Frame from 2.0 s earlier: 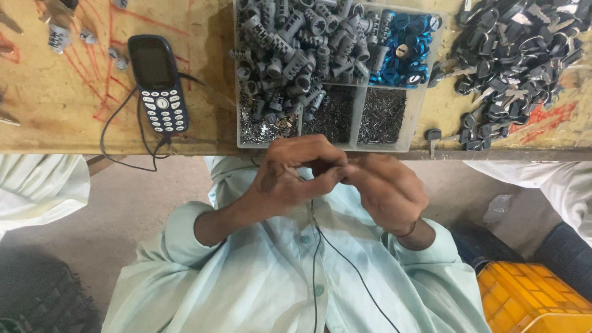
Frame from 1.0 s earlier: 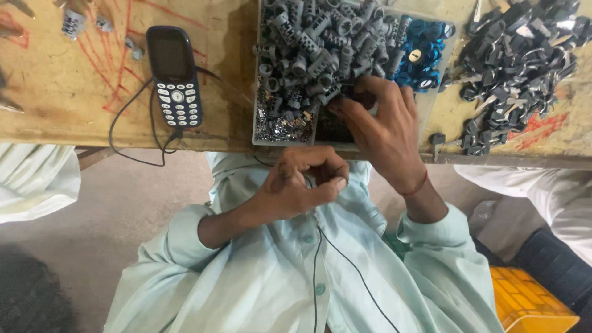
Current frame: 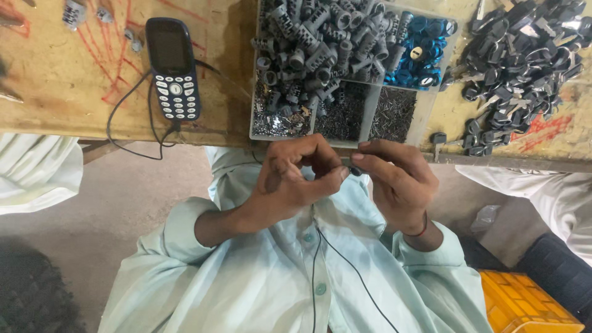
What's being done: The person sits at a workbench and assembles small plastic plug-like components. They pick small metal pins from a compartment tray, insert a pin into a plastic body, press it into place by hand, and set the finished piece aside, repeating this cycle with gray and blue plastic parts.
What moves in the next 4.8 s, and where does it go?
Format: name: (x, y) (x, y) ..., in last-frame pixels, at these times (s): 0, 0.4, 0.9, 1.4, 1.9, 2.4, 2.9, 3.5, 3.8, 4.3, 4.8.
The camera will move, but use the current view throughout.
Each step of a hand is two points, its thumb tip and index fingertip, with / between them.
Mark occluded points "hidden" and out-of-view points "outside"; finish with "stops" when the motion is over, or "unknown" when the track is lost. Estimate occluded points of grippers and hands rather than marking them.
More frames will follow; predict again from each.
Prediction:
blue metal cap: hidden hidden hidden hidden hidden (442, 62) (367, 164) (363, 162) (363, 165) (361, 179) (355, 166)
black-headed key: (438, 141) (438, 141) (438, 141) (438, 141) (438, 141) (438, 141) (438, 141) (438, 141) (438, 141) (438, 141) (395, 157)
left hand: (342, 174)/(334, 174) (350, 170)/(352, 154) (351, 180)/(353, 172) (353, 178)/(355, 169) (354, 182)/(357, 175) (354, 182)/(356, 174) (335, 177)/(358, 167) (346, 173)/(346, 171) (346, 175)/(347, 173) (355, 183)/(361, 167) (350, 171)/(357, 152)
right hand: (362, 161)/(360, 158) (347, 173)/(365, 152) (419, 70)/(418, 63) (430, 64)/(437, 53) (426, 65)/(430, 62) (457, 62)/(454, 62) (377, 177)/(372, 157) (372, 165)/(373, 155) (371, 169)/(372, 162) (378, 171)/(386, 147) (389, 159)/(422, 151)

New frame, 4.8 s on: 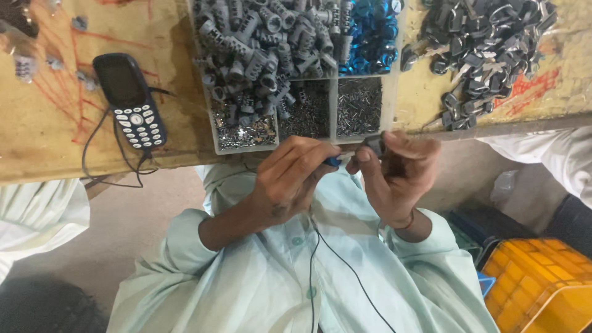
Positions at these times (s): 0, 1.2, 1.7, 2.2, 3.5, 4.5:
left hand: (331, 167)/(330, 148) (255, 157)/(262, 137) (268, 143)/(267, 134) (268, 147)/(269, 122) (317, 156)/(326, 141) (315, 155)/(315, 138)
right hand: (366, 149)/(397, 135) (329, 128)/(328, 119) (336, 122)/(339, 117) (340, 121)/(339, 122) (342, 140)/(333, 146) (339, 137)/(329, 142)

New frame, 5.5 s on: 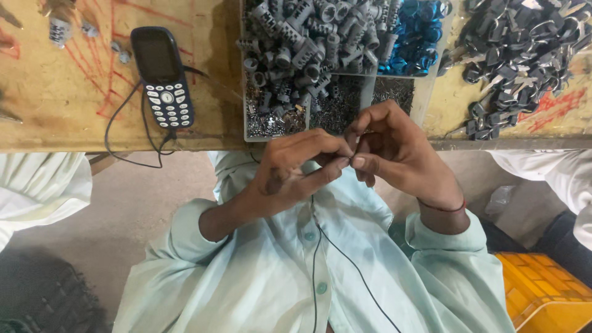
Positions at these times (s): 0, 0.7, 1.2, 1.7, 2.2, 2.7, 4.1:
gray slotted lock cylinder: hidden hidden hidden hidden hidden (365, 129) (350, 152)
left hand: (343, 163)/(345, 152) (339, 164)/(342, 155) (349, 154)/(356, 148) (347, 161)/(350, 154) (345, 174)/(346, 165) (340, 179)/(343, 176) (341, 163)/(335, 162)
right hand: (356, 160)/(363, 129) (397, 124)/(403, 119) (356, 165)/(363, 155) (361, 168)/(365, 159) (346, 175)/(362, 160) (334, 116)/(339, 105) (368, 154)/(353, 149)

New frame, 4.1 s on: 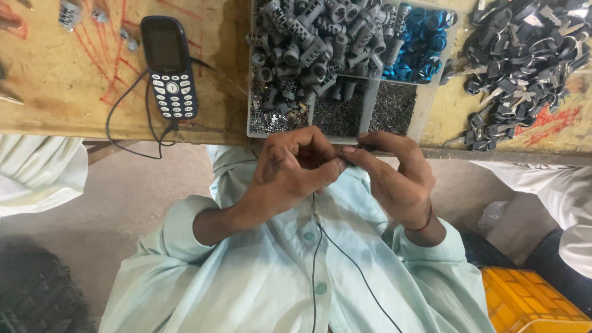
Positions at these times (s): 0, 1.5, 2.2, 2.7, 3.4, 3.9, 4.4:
gray slotted lock cylinder: (350, 154) (357, 167) (355, 167) (360, 183) (341, 191) (351, 173) (350, 172)
blue metal cap: hidden (434, 45) (362, 168) (372, 186) (383, 155) (360, 176) (343, 182)
left hand: (341, 164)/(335, 164) (359, 180)/(356, 165) (344, 184)/(350, 165) (348, 191)/(353, 174) (333, 194)/(333, 182) (335, 189)/(342, 180) (341, 185)/(354, 162)
right hand: (367, 159)/(353, 151) (439, 52)/(441, 51) (364, 175)/(374, 164) (376, 184)/(385, 172) (388, 153)/(387, 146) (371, 183)/(366, 167) (348, 182)/(355, 157)

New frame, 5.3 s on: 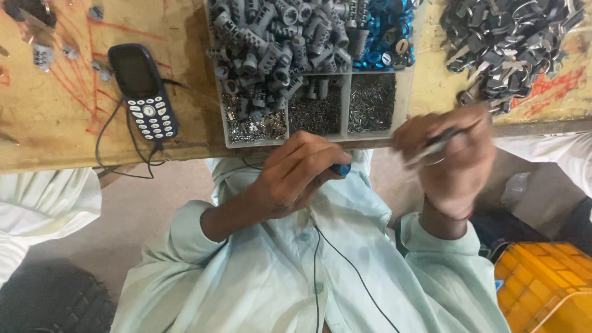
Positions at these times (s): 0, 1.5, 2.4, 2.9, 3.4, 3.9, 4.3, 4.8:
gray slotted lock cylinder: (333, 169) (342, 156) (398, 107) (431, 78) stops
blue metal cap: (343, 170) (351, 156) (381, 147) (431, 88) stops
black-headed key: (437, 144) (366, 160) (373, 154) (431, 102) stops
left hand: (343, 173)/(343, 155) (351, 163)/(351, 126) (351, 181)/(340, 126) (264, 136)/(262, 119) (274, 138)/(266, 134) (313, 153)/(318, 139) (325, 158)/(334, 140) (326, 164)/(324, 159)
right hand: (450, 137)/(437, 128) (368, 170)/(370, 111) (390, 149)/(405, 101) (332, 126)/(340, 119) (333, 117)/(335, 109) (351, 130)/(345, 132) (349, 141)/(352, 138) (342, 152)/(345, 134)

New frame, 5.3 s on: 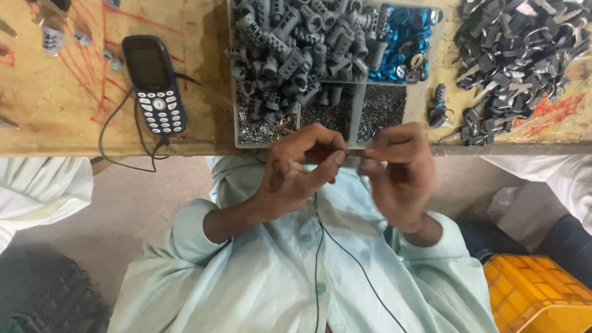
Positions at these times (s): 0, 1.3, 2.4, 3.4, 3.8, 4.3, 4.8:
gray slotted lock cylinder: hidden hidden (344, 135) (347, 161) (344, 154) (340, 152) (340, 166)
blue metal cap: hidden hidden hidden hidden (420, 75) (386, 120) (350, 167)
left hand: (340, 157)/(342, 150) (340, 163)/(340, 157) (333, 168)/(335, 162) (341, 169)/(341, 148) (343, 167)/(346, 158) (328, 187)/(339, 169) (348, 175)/(353, 152)
right hand: (367, 148)/(378, 141) (356, 166)/(362, 161) (352, 149)/(359, 137) (342, 162)/(352, 144) (428, 80)/(428, 81) (349, 179)/(355, 151) (441, 126)/(467, 111)

